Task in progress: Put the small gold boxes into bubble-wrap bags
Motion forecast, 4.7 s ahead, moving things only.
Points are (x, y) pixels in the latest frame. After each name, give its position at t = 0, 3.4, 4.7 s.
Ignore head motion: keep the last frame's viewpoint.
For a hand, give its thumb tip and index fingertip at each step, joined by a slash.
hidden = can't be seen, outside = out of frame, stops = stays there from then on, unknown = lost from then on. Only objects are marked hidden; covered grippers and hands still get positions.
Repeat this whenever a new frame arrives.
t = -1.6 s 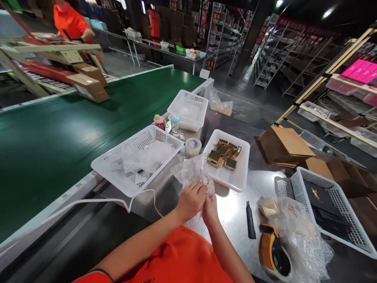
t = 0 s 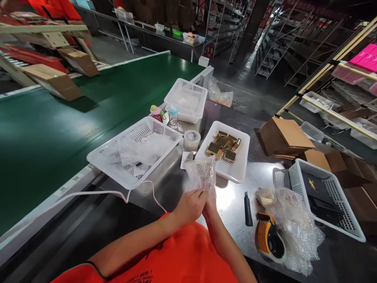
clear bubble-wrap bag: hidden (200, 176) (191, 212)
small gold box: hidden (229, 200) (208, 213)
left hand: (200, 198)/(205, 198) (187, 162)/(185, 162) (195, 204)/(196, 206)
right hand: (202, 184)/(200, 189) (240, 203)/(226, 184) (212, 217)/(204, 203)

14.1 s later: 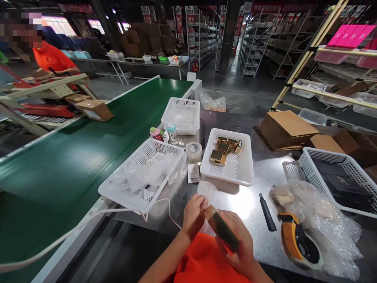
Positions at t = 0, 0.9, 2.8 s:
clear bubble-wrap bag: (209, 200) (209, 202) (210, 219)
small gold box: (223, 228) (222, 215) (209, 216)
left hand: (205, 199)/(205, 210) (211, 210)/(216, 210) (209, 204)/(208, 203)
right hand: (218, 235)/(217, 216) (217, 215)/(216, 214) (217, 208)/(214, 207)

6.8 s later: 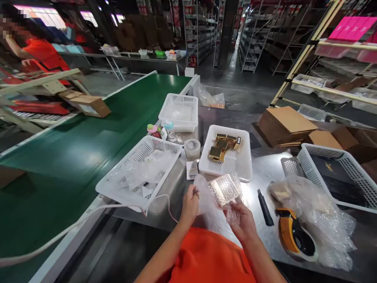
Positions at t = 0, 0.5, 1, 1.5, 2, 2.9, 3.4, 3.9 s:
clear bubble-wrap bag: (218, 196) (223, 201) (210, 204) (211, 199) (210, 198) (212, 190) (212, 190) (213, 194)
small gold box: (224, 206) (232, 198) (216, 208) (224, 200) (220, 200) (219, 193) (218, 189) (218, 195)
left hand: (195, 193)/(198, 193) (203, 190)/(202, 198) (199, 194)/(204, 193) (205, 207)/(210, 200) (209, 207)/(209, 205) (214, 201)/(217, 204) (224, 211)/(227, 212) (223, 221)/(228, 223)

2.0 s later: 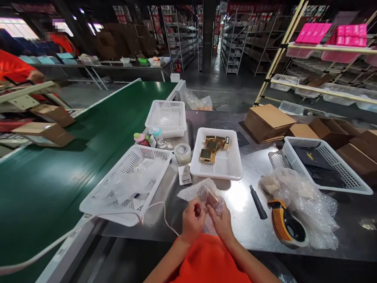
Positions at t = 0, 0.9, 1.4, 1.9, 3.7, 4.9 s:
clear bubble-wrap bag: (203, 200) (204, 191) (204, 191) (206, 195) (265, 177) hidden
small gold box: (212, 200) (210, 194) (209, 189) (209, 195) hidden hidden
clear bubble-wrap bag: hidden hidden hidden hidden (126, 187) (188, 173)
left hand: (202, 208)/(202, 207) (205, 201)/(208, 204) (216, 211)/(219, 211) (216, 221)/(221, 222) (137, 185)/(131, 182) (173, 169)/(181, 167)
right hand: (208, 205)/(210, 197) (212, 199)/(211, 199) (209, 202)/(212, 207) (209, 201)/(209, 198) (260, 167)/(262, 158) (229, 159)/(219, 159)

